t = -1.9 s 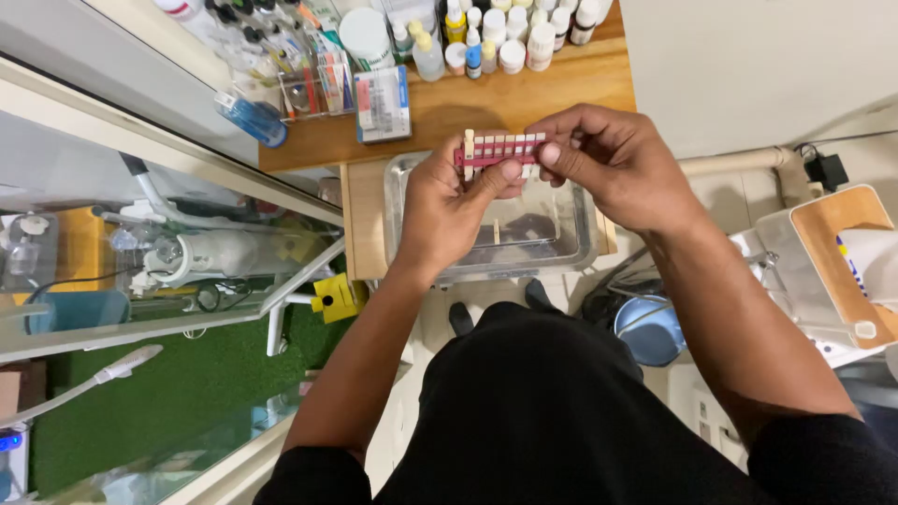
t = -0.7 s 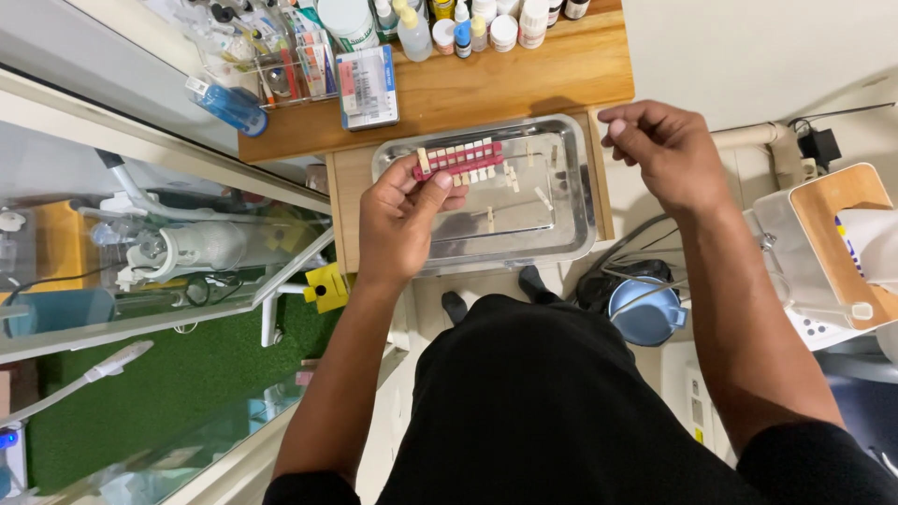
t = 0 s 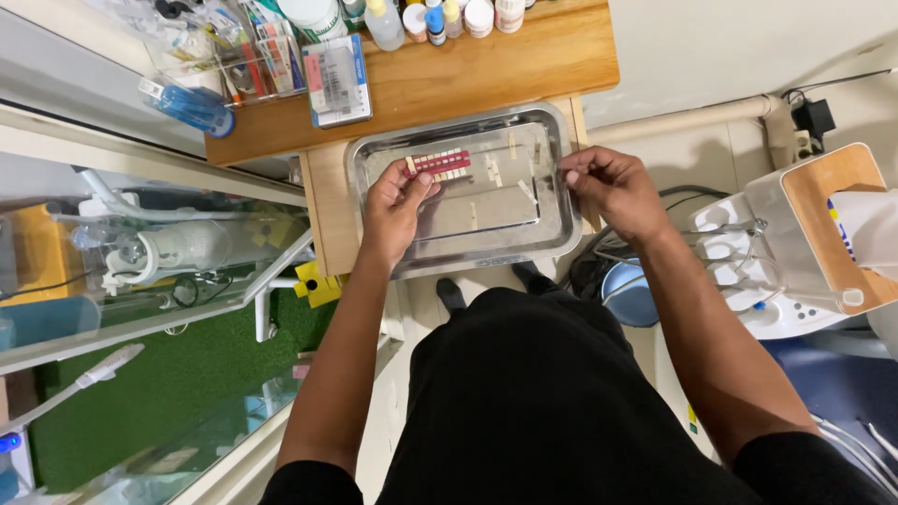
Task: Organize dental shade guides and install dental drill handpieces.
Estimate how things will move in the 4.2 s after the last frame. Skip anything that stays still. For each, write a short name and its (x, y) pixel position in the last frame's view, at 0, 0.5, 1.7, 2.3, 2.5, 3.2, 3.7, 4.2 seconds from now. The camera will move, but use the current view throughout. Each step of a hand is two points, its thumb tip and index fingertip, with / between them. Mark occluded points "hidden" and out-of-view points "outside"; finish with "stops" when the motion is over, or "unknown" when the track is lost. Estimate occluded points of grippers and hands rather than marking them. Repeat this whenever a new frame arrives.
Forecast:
pink shade guide holder: (439, 166) (438, 174) (449, 177) (454, 180) (456, 180) (465, 176) (461, 169) (450, 174)
left hand: (426, 175)/(427, 163) (424, 181)/(430, 171) (436, 185)/(440, 173) (444, 190)/(446, 174) (446, 189)/(447, 175) (454, 187)/(453, 172) (453, 182)/(450, 167) (441, 185)/(439, 172)
right hand: (571, 177)/(562, 168) (563, 184)/(559, 179) (540, 204)/(539, 200) (548, 194)/(534, 197) (543, 200)/(528, 197) (558, 174)/(546, 169) (547, 184)/(518, 179) (550, 177)/(530, 171)

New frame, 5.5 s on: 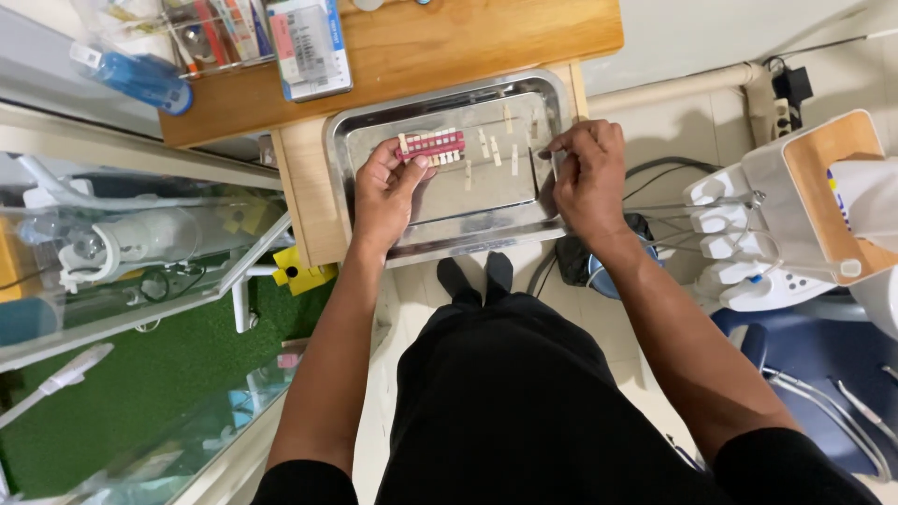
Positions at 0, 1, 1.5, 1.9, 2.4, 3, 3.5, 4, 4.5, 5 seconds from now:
pink shade guide holder: (431, 147) (445, 149) (443, 152) (439, 153) (439, 153) (439, 153) (477, 152) (472, 148) (454, 143) (442, 118)
tooth shade tab: (515, 160) (515, 160) (515, 160) (515, 160) (514, 143) (512, 123) (520, 126) (400, 158) (354, 177) (333, 146)
left hand: (422, 156)/(421, 140) (436, 159)/(435, 142) (433, 162)/(432, 143) (430, 163)/(428, 145) (430, 163)/(429, 146) (429, 163)/(427, 145) (465, 161)/(466, 144) (462, 162)/(462, 132) (446, 157)/(440, 119) (434, 133)/(426, 82)
right hand: (577, 159)/(558, 152) (520, 181)/(526, 148) (521, 175)/(534, 125) (583, 125)/(584, 119) (522, 156)/(522, 126) (517, 149)/(513, 121) (544, 111)/(553, 106) (456, 114)/(463, 105) (428, 113)/(436, 99) (444, 159)/(405, 78)

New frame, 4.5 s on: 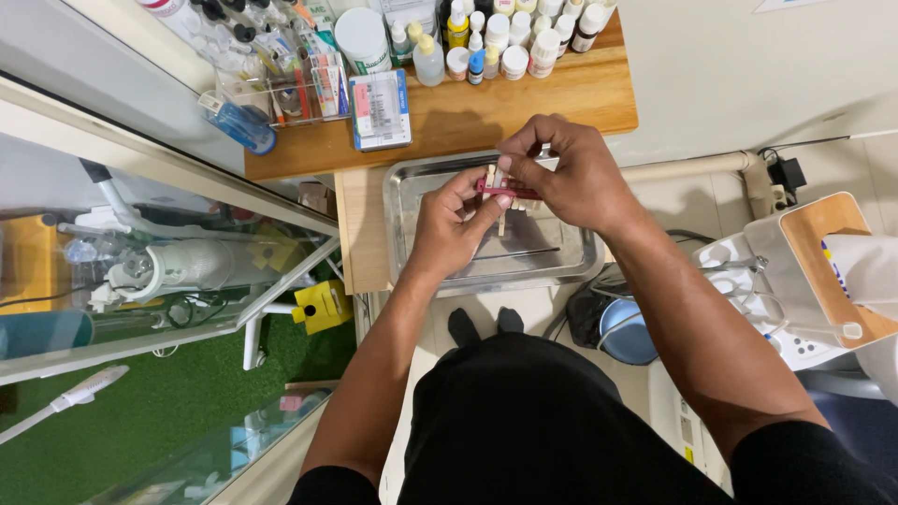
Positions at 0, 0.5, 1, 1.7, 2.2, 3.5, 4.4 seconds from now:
pink shade guide holder: (511, 191) (515, 166) (528, 165) (519, 166) (503, 171) (463, 225) (490, 207)
tooth shade tab: (501, 174) (495, 153) (508, 154) (498, 156) (478, 166) (445, 221) (470, 205)
left hand: (504, 200)/(500, 174) (504, 178)/(499, 144) (518, 179)/(515, 145) (509, 177)/(501, 138) (496, 185)/(490, 158) (454, 233)/(454, 215) (482, 211)/(481, 199)
right hand: (504, 162)/(509, 154) (517, 193)/(498, 135) (526, 189)/(510, 140) (518, 184)/(518, 136) (523, 187)/(517, 168) (548, 227)/(546, 200) (538, 221)/(534, 205)

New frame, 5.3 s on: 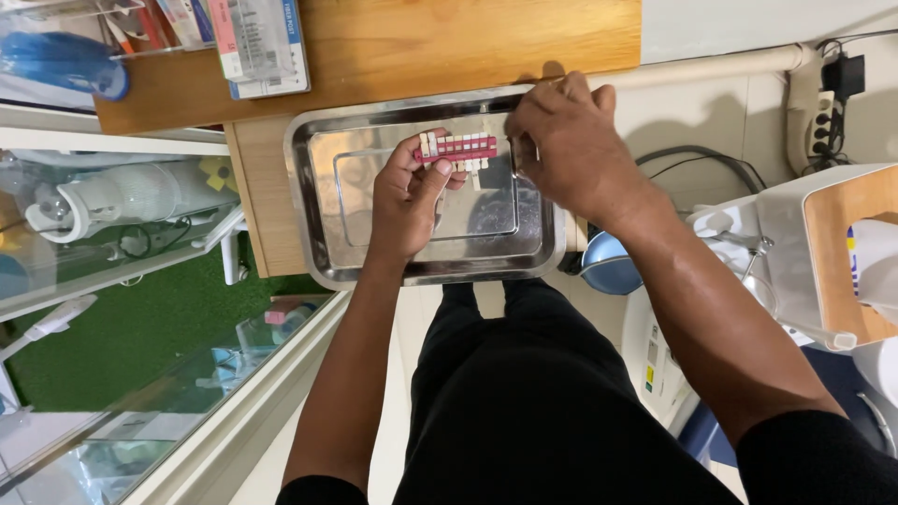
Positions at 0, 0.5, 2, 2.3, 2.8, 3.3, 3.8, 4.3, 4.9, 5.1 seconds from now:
pink shade guide holder: (457, 150) (463, 148) (500, 133) (552, 173) (565, 181) (561, 187) (546, 172) (574, 177) (569, 179) (566, 178)
tooth shade tab: (434, 144) (437, 142) (476, 113) (534, 139) (537, 148) (539, 155) (518, 142) (538, 154) (533, 158) (531, 153)
tooth shade tab: (511, 151) (518, 151) (549, 106) (571, 147) (573, 165) (564, 170) (539, 141) (558, 150) (551, 154) (549, 150)
left hand: (447, 164)/(443, 136) (450, 159)/(449, 133) (490, 143)/(488, 100) (538, 175)/(545, 112) (552, 203)/(544, 102) (558, 210)/(546, 107) (541, 193)/(522, 94) (510, 214)/(534, 116) (489, 194)/(524, 127) (487, 190)/(523, 128)
right hand: (520, 159)/(514, 141) (515, 176)/(512, 139) (550, 111)/(568, 103) (584, 128)/(601, 117) (614, 119)/(625, 114) (586, 129)/(606, 125) (590, 142)/(555, 111) (607, 176)/(581, 113) (604, 185)/(581, 124) (597, 185)/(574, 117)

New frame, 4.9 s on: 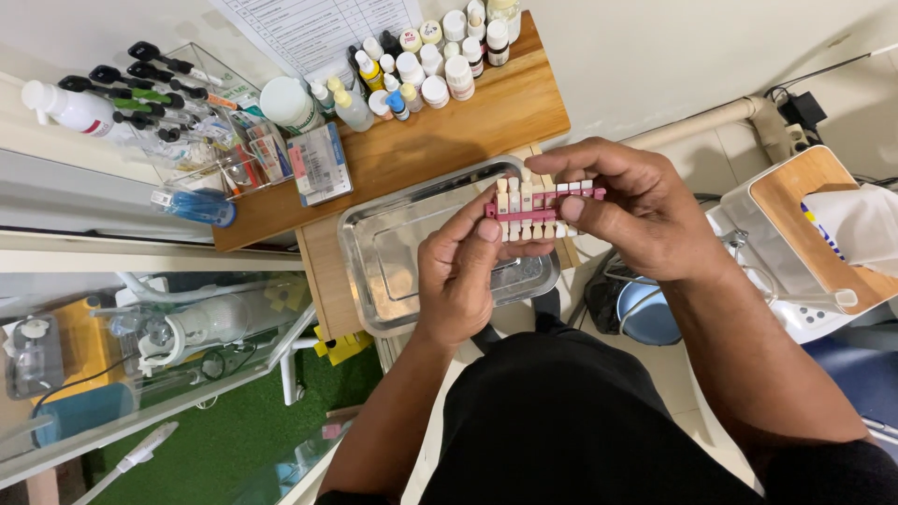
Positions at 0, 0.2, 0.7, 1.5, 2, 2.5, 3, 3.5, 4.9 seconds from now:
pink shade guide holder: (543, 206) (542, 207) (530, 189) (521, 193) (515, 197) (507, 202) (504, 208) (502, 208) (497, 213)
tooth shade tab: (514, 195) (513, 193) (497, 172) (490, 175) (485, 181) (477, 188) (476, 198) (472, 201) (470, 207)
tooth shade tab: (526, 191) (526, 189) (510, 170) (503, 174) (497, 179) (490, 187) (487, 196) (482, 198) (480, 205)
left hand: (487, 224)/(508, 179) (485, 221)/(508, 180) (465, 204)/(490, 157) (463, 207)/(482, 169) (461, 213)/(480, 177) (465, 215)/(481, 174) (465, 221)/(479, 190) (463, 223)/(473, 193) (460, 228)/(470, 198)
right hand: (567, 205)/(539, 166) (566, 208)/(538, 165) (556, 185)/(533, 158) (542, 186)/(520, 161) (534, 191)/(510, 165) (522, 199)/(493, 170) (534, 198)/(516, 178) (572, 203)/(569, 207) (572, 206)/(557, 180)

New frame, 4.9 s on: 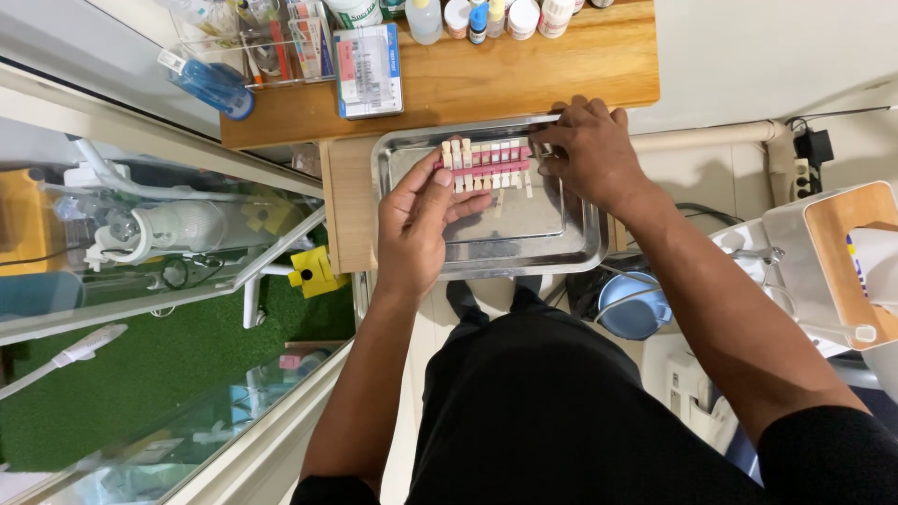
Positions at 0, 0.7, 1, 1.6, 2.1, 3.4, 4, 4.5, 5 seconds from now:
pink shade guide holder: (484, 164) (495, 165) (500, 168) (516, 177) (516, 175) (500, 161) (469, 147) (460, 152) (461, 158)
tooth shade tab: (456, 154) (465, 153) (471, 152) (491, 158) (490, 154) (469, 143) (440, 134) (431, 142) (432, 148)
tooth shade tab: (467, 153) (475, 153) (482, 152) (501, 159) (500, 157) (481, 144) (450, 133) (441, 139) (442, 147)
tooth shade tab: (539, 151) (541, 139) (539, 126) (516, 158) (513, 158) (492, 145) (461, 132) (450, 137) (451, 144)
left hand: (444, 176)/(456, 145) (449, 175)/(464, 145) (457, 172)/(470, 142) (473, 175)/(489, 146) (476, 174)/(488, 143) (455, 163)/(466, 132) (437, 159)/(440, 124) (426, 164)/(430, 131) (427, 172)/(431, 139)
right hand: (548, 172)/(537, 142) (550, 132)/(549, 125) (559, 106)/(561, 99) (527, 130)/(533, 127) (518, 140)/(521, 140) (522, 200)/(491, 132) (521, 171)/(507, 103) (523, 183)/(524, 173) (483, 189)/(497, 169)

